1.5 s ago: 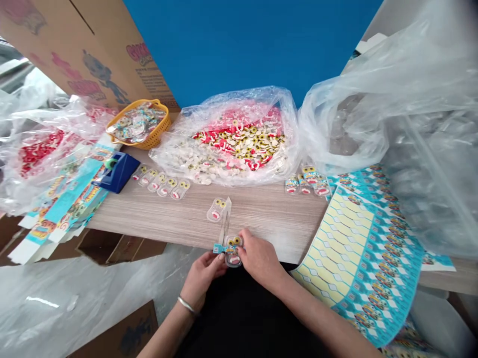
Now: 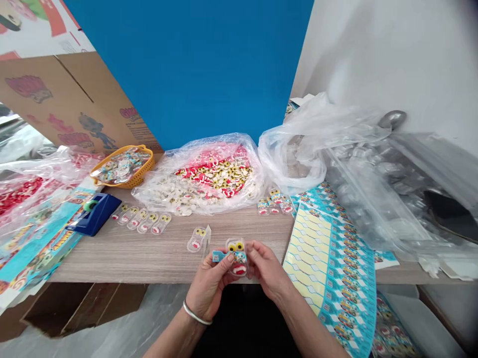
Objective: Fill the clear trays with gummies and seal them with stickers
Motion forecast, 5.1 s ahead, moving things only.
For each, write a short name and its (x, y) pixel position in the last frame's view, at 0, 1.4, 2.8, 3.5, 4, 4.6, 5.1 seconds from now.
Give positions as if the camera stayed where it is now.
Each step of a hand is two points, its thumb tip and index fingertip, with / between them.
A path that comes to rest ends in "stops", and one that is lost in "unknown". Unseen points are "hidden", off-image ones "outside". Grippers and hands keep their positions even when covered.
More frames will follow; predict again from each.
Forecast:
clear gummy tray: (237, 257) (275, 200) hidden hidden hidden hidden hidden
half-used blue and yellow sticker sheet: (329, 273) (329, 273) (338, 293) (320, 284) (320, 281) (323, 266) (323, 266)
blue sticker strip: hidden hidden hidden (312, 223) (310, 220) (298, 223) (196, 225)
left hand: (235, 255)/(232, 255) (248, 251)/(251, 245) (314, 233)/(312, 230) (295, 229)/(292, 222) (296, 228)/(298, 218) (292, 223)/(300, 227) (189, 231)/(189, 236)
right hand: (246, 248)/(242, 252) (277, 200)/(277, 201) (315, 228)/(309, 227) (330, 220)/(322, 222) (314, 220)/(310, 223) (302, 234)/(299, 227) (223, 230)/(218, 220)

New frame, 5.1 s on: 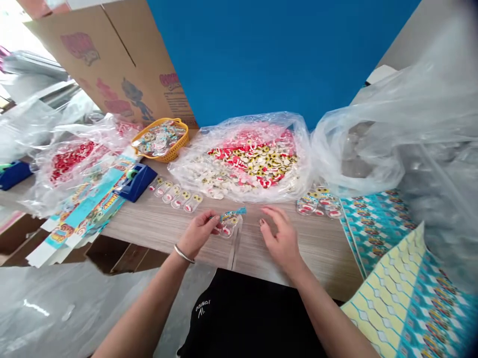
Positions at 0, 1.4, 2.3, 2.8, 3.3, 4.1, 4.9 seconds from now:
clear gummy tray: (226, 227) (221, 243) (226, 261) (263, 266) (302, 256) (317, 219) hidden
half-used blue and yellow sticker sheet: (415, 303) (415, 303) (415, 303) (415, 303) (415, 303) (415, 303) outside
blue sticker strip: (233, 214) (220, 242) (223, 259) (257, 265) (297, 255) (320, 219) hidden
left hand: (226, 219)/(224, 224) (214, 245)/(209, 235) (224, 258)/(227, 259) (266, 271)/(264, 268) (286, 249)/(281, 249) (312, 258)/(308, 250) (398, 347)/(368, 321)
right hand: (263, 226)/(258, 214) (228, 241)/(226, 235) (236, 261)/(242, 265) (266, 269)/(266, 262) (307, 258)/(300, 257) (325, 220)/(323, 218) outside

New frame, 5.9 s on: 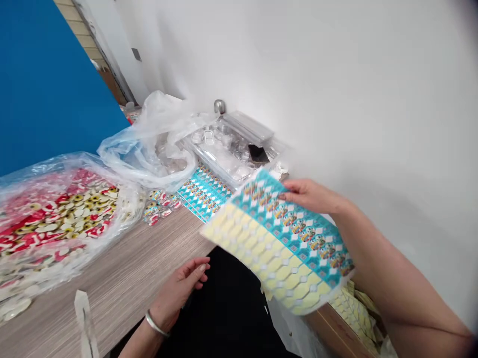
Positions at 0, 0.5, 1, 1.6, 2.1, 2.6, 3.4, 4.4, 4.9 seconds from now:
half-used blue and yellow sticker sheet: (278, 239) (144, 229) (120, 279) (130, 284) (120, 287) (88, 306) (104, 299) (90, 331) (158, 259)
left hand: (205, 264)/(209, 260) (136, 265)/(152, 241) (99, 313)/(113, 297) (94, 311)/(98, 296) (75, 329)/(79, 304) (43, 335)/(38, 312) (39, 340)/(48, 316) (27, 354)/(34, 352) (108, 301)/(121, 302)
right hand: (279, 200)/(274, 201) (221, 217)/(225, 207) (204, 246)/(202, 240) (202, 235)/(204, 221) (203, 239)/(200, 233) (205, 239)/(201, 241) (216, 244)/(212, 231) (199, 261)/(206, 270) (202, 194)/(202, 196)

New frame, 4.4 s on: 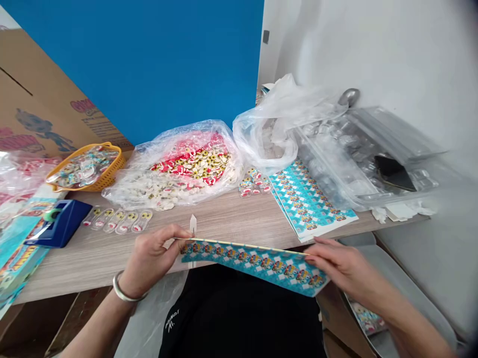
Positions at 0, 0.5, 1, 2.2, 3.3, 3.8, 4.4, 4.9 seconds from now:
clear gummy tray: (126, 223) (126, 223) (126, 223) (126, 223) (126, 223) (126, 223) (126, 223) (137, 229)
half-used blue and yellow sticker sheet: (252, 263) (266, 229) (270, 222) (284, 208) stops
left hand: (190, 240)/(191, 241) (219, 236)/(221, 240) (234, 248)/(231, 254) (271, 249)/(268, 251) (267, 253)/(279, 243) (170, 229)/(175, 221) (115, 211)/(106, 205) (131, 222)/(115, 212)
right hand: (304, 257)/(304, 267) (302, 188)/(298, 190) (291, 173)/(288, 173) (272, 251)/(265, 249) (323, 228)/(325, 228) unknown

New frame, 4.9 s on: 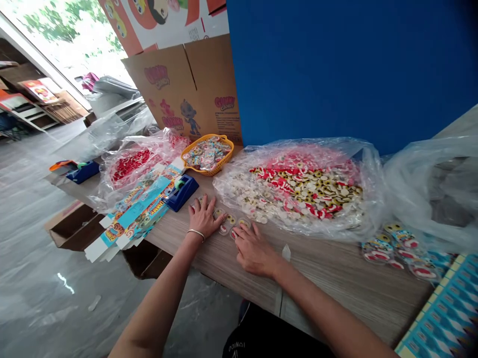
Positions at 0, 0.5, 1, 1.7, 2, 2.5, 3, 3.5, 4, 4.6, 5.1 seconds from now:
clear gummy tray: (240, 228) (288, 280) (332, 294) (332, 294) (332, 294) (350, 308) (356, 312) (347, 305) (350, 331) (333, 356) outside
clear gummy tray: (227, 224) (267, 275) (299, 284) stops
clear gummy tray: hidden (251, 260) (277, 272) stops
clear gummy tray: hidden (222, 241) (243, 249) stops
blue sticker strip: hidden hidden hidden (421, 332) (332, 263) (353, 289) (360, 327) (343, 305) (346, 329) (326, 349) outside
left hand: (226, 215)/(215, 199) (260, 260)/(242, 236) (291, 272)/(270, 243) (413, 357)/outside (327, 280)/(317, 279) (335, 293)/(328, 297) (351, 318)/(339, 323) (330, 293)/(324, 276) (335, 322)/(325, 303) (337, 349)/(328, 351) (365, 355)/(353, 357)
right hand: (239, 254)/(234, 243) (297, 324)/(284, 315) (379, 346)/(375, 351) outside (384, 350)/(375, 321) (361, 329)/(355, 289) (378, 337)/(370, 327) (360, 311)/(357, 297) (358, 331)/(351, 312) (340, 349)/(334, 328) outside

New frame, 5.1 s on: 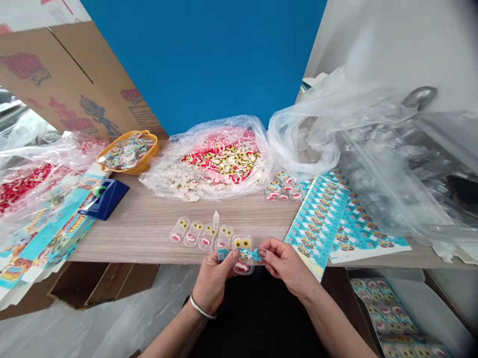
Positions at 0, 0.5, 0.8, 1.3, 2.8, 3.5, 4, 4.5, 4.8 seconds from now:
clear gummy tray: (242, 255) (259, 260) (256, 245) (263, 246) hidden hidden hidden hidden hidden
half-used blue and yellow sticker sheet: (315, 224) (315, 224) (315, 224) (315, 224) (318, 218) (321, 221) (322, 224) (327, 223) (322, 217)
blue sticker strip: (242, 256) (255, 257) (251, 244) (260, 245) hidden hidden hidden hidden hidden
blue sticker strip: hidden hidden hidden hidden hidden hidden hidden (316, 260) (385, 260)
left hand: (240, 252)/(240, 258) (258, 255)/(254, 260) (255, 242)/(247, 246) (252, 241)/(252, 243) (281, 246)/(287, 232) (306, 260)/(300, 258) (310, 260)/(305, 261) (306, 267)/(317, 276) (307, 258)/(315, 257)
right hand: (257, 249)/(260, 257) (258, 256)/(255, 253) (266, 239)/(262, 243) (267, 246)/(265, 249) (308, 250)/(305, 244) (308, 262)/(300, 254) (312, 260)/(305, 259) (320, 253)/(317, 259) (395, 267)/(390, 264)

